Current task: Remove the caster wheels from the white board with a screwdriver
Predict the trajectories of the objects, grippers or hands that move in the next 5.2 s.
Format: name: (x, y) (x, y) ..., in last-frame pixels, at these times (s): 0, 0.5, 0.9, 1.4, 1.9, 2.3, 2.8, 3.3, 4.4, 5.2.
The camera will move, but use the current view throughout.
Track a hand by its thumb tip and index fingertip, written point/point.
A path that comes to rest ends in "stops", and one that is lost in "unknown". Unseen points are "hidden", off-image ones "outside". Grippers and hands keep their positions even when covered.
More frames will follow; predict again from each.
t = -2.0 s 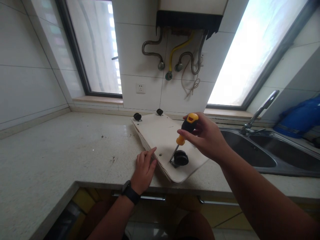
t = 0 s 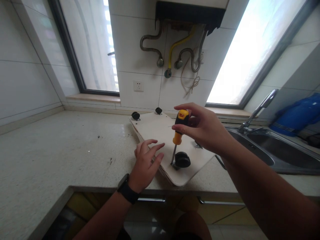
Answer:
left hand: (161, 154)/(165, 146) (178, 151)/(179, 152) (178, 151)/(176, 151) (180, 151)/(173, 153) (180, 150)/(181, 149) (181, 152)/(177, 151) (183, 152)/(175, 151) (181, 152)/(178, 148) (180, 151)/(174, 150) (182, 152)/(173, 150)

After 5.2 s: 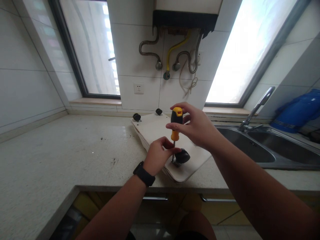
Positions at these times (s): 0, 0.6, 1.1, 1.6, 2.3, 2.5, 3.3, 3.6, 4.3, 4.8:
small metal screw: (173, 162) (173, 162) (173, 162) (172, 162) (172, 163) (173, 163) (171, 163) (171, 162) (164, 158) (164, 159)
left hand: (182, 149)/(173, 147) (179, 149)/(178, 148) (181, 149)/(174, 150) (181, 150)/(174, 149) (179, 149)/(175, 149) (182, 150)/(174, 152) (179, 151)/(175, 150) (168, 149)/(167, 149) (146, 187)/(154, 176) (146, 189)/(153, 178)
right hand: (165, 126)/(170, 111) (170, 126)/(168, 109) (172, 126)/(168, 107) (170, 124)/(169, 106) (170, 122)/(167, 106) (166, 121)/(166, 109) (166, 122)/(170, 108) (174, 123)/(173, 108) (174, 123)/(174, 109) (173, 125)/(179, 108)

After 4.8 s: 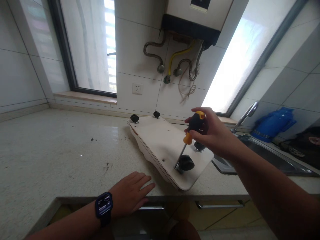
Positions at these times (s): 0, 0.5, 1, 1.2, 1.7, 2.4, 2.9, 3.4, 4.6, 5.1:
yellow and black screwdriver: (190, 133) (191, 133) (191, 134) (190, 133) (190, 134) (210, 135) (210, 175) (204, 181) stops
small metal screw: (175, 167) (175, 167) (174, 167) (174, 166) (174, 166) (172, 162) (166, 180) (156, 193) (105, 141) (86, 141)
left hand: (146, 199)/(154, 187) (146, 200)/(154, 186) (146, 200)/(154, 186) (147, 200)/(154, 186) (147, 200)/(153, 186) (147, 200)/(153, 186) (151, 192)/(154, 185) (157, 201)/(156, 198) (106, 142)/(105, 143) (87, 141)/(85, 141)
right hand: (186, 130)/(191, 113) (184, 133)/(194, 108) (183, 134)/(194, 107) (186, 133)/(197, 106) (188, 134)/(198, 106) (209, 137)/(225, 116) (212, 174)/(223, 165) (203, 181)/(219, 169) (205, 183)/(222, 171) (204, 180)/(223, 169)

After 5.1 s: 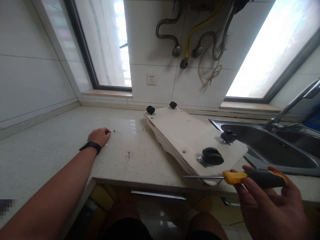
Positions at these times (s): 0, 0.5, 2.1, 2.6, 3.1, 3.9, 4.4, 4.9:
yellow and black screwdriver: (241, 177) (239, 178) (242, 180) (239, 178) (238, 178) (239, 179) (262, 176) (290, 174)
left hand: (110, 133)/(109, 133) (111, 132)/(110, 132) (102, 134)/(102, 132) (105, 135)/(105, 131) (104, 135)/(104, 133) (111, 135)/(112, 132) (114, 129)/(114, 131) (138, 133)/(137, 133)

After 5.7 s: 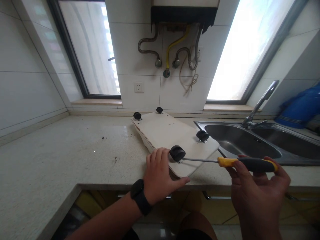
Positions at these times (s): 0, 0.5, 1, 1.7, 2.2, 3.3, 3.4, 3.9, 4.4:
yellow and black screwdriver: (234, 163) (235, 161) (202, 143) (160, 120) (148, 121) (143, 124) (143, 124) (138, 122) (137, 122)
white board with caster wheels: (173, 138) (172, 138) (169, 141) (166, 143) stops
left hand: (189, 180)/(172, 153) (175, 180)/(164, 152) (155, 185)/(149, 152) (135, 175)/(133, 147) (130, 168)/(129, 144) stops
right hand: (231, 161)/(268, 159) (231, 163)/(276, 152) unknown

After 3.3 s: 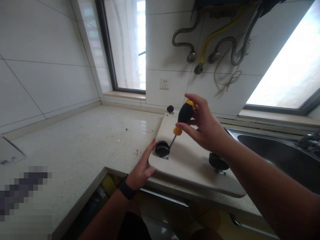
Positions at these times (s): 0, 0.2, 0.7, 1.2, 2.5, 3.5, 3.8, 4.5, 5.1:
white board with caster wheels: (191, 146) (192, 146) (192, 147) (192, 147) (200, 157) (205, 159) (203, 158) (200, 157) (199, 153)
right hand: (176, 127)/(182, 97) (172, 125)/(180, 98) (175, 115)/(176, 99) (167, 115)/(181, 102) (172, 111)/(175, 98) (168, 107)/(187, 105) (168, 114)/(184, 103) (172, 114)/(174, 103) (175, 113)/(183, 101)

